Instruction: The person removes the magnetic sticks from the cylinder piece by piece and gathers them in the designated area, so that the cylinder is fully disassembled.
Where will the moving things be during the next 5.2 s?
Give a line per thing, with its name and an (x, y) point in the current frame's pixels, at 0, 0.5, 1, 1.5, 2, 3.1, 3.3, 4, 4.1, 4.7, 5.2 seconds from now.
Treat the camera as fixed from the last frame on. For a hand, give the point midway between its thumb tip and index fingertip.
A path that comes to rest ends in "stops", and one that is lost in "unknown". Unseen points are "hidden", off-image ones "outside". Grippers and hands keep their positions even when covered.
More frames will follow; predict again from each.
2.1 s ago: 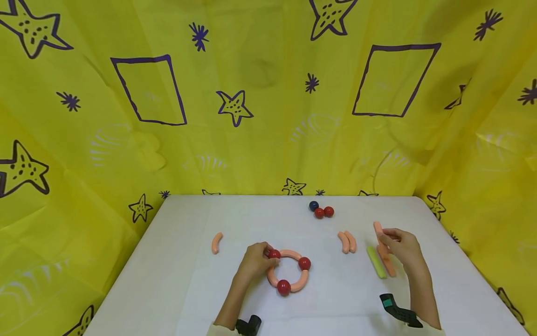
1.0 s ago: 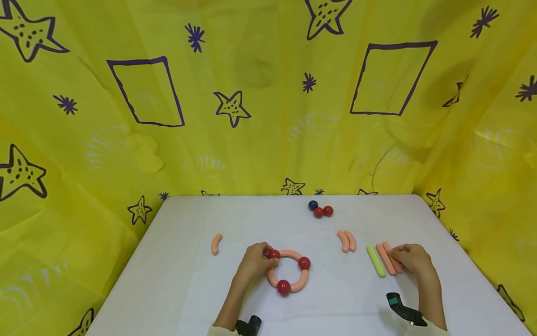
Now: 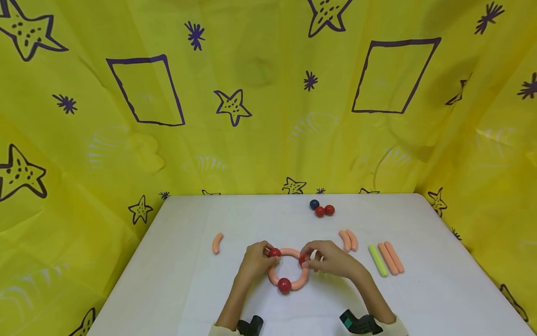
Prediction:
red magnetic ball: (274, 253) (270, 250) (269, 246) (269, 242) (268, 243) (267, 243) (267, 243) (268, 244) (268, 248) (271, 256) (273, 260)
red magnetic ball: (303, 260) (299, 248) (295, 233) (295, 235) (294, 234) (292, 233) (292, 233) (291, 232) (288, 230) (279, 232) (278, 234)
red magnetic ball: (284, 286) (287, 276) (292, 260) (292, 262) (292, 261) (295, 260) (297, 260) (300, 257) (303, 254) (304, 244) (304, 243)
curved peach magnetic stick: (272, 274) (273, 270) (280, 261) (278, 261) (277, 260) (276, 260) (276, 261) (276, 262) (279, 262) (288, 265) (287, 267)
curved peach magnetic stick: (290, 252) (284, 244) (281, 232) (281, 234) (280, 234) (278, 233) (278, 233) (276, 233) (274, 234) (270, 240) (269, 242)
curved peach magnetic stick: (301, 280) (301, 259) (300, 241) (300, 242) (300, 242) (299, 241) (299, 241) (299, 239) (299, 237) (293, 233) (293, 234)
left hand: (280, 257) (274, 252) (285, 253) (287, 266) (287, 265) (285, 265) (286, 265) (277, 252) (278, 253) (280, 263) (280, 265)
right hand: (307, 262) (289, 279) (295, 262) (291, 265) (292, 265) (295, 264) (295, 264) (299, 260) (302, 257) (313, 246) (290, 268)

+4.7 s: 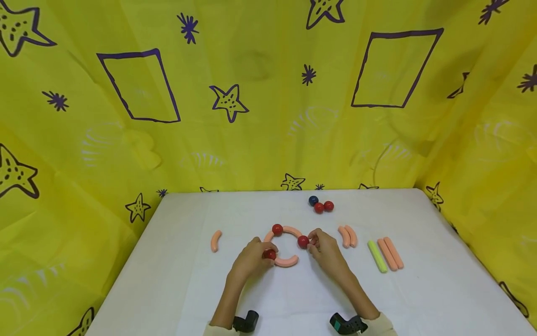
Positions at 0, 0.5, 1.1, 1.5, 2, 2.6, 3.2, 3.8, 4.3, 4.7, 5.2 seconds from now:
curved peach magnetic stick: (287, 262) (286, 264) (288, 265) (287, 264) (288, 265) (289, 262) (310, 240) (349, 227) (355, 227) (353, 231) (355, 235)
right hand: (312, 244) (289, 266) (286, 268) (286, 266) (287, 265) (290, 261) (309, 239) (351, 223) (360, 225) stops

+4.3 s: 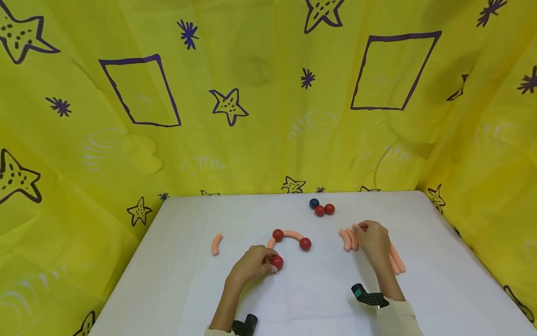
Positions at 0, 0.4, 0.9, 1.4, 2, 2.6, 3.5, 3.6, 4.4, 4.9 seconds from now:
red magnetic ball: (278, 234) (278, 234) (278, 234) (278, 234) (278, 234) (278, 235) (264, 239) stops
red magnetic ball: (305, 244) (305, 244) (305, 244) (305, 244) (305, 244) (305, 244) (290, 232) (287, 231) stops
curved peach magnetic stick: (271, 245) (271, 244) (270, 244) (271, 244) (271, 245) (270, 246) (272, 258) stops
curved peach magnetic stick: (293, 234) (293, 234) (293, 234) (293, 234) (293, 234) (291, 234) (276, 231) (273, 231) stops
right hand: (361, 227) (359, 231) (359, 231) (358, 232) (345, 224) (298, 247) (287, 260) stops

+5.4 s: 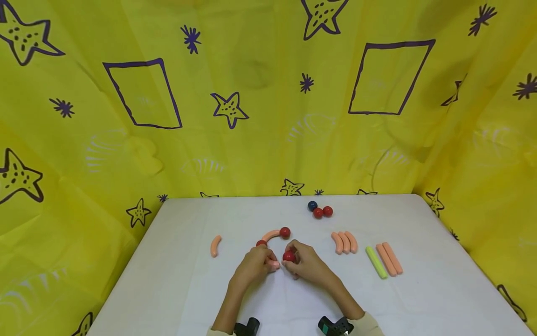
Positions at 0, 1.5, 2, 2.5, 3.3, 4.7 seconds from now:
red magnetic ball: (289, 258) (318, 222) (318, 219) stops
red magnetic ball: (284, 232) (285, 233) (285, 232) (284, 232) (285, 232) (291, 261)
curved peach magnetic stick: (271, 234) (271, 235) (271, 234) (270, 233) (270, 234) (279, 246)
left hand: (281, 267) (281, 267) (281, 266) (281, 266) (281, 264) (267, 262)
right hand: (288, 260) (321, 220) (322, 218) (322, 219) (321, 216) (287, 248)

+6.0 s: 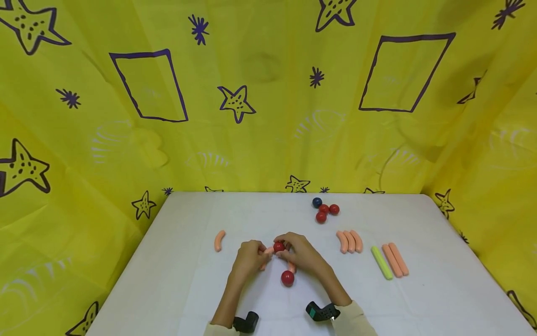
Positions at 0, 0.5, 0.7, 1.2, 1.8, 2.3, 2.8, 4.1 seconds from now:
curved peach magnetic stick: (267, 254) (268, 253) (262, 251) (235, 238) (208, 238) (211, 238) (216, 237) (218, 240)
left hand: (274, 255) (274, 254) (270, 249) (242, 235) (211, 242) (213, 242) (217, 242) (221, 233)

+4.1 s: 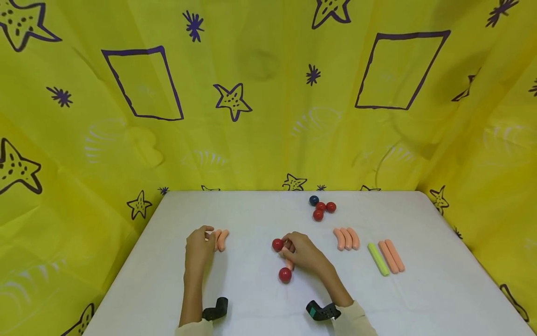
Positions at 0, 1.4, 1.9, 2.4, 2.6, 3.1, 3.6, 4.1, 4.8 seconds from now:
red magnetic ball: (278, 245) (265, 256) (265, 268) (265, 273) (264, 274) (264, 273) (260, 272) stops
red magnetic ball: (284, 274) (297, 256) (289, 247) (285, 247) (285, 248) (285, 248) (289, 245) (301, 230) (330, 213)
curved peach magnetic stick: (289, 261) (282, 252) (275, 250) (272, 250) (272, 249) (272, 250) (267, 250) stops
left hand: (218, 232) (274, 260) (276, 255) (280, 252) (280, 252) (281, 253) (277, 252) stops
right hand: (285, 248) (296, 258) (289, 251) (287, 250) (285, 250) (286, 251) (290, 247) (302, 230) (333, 211)

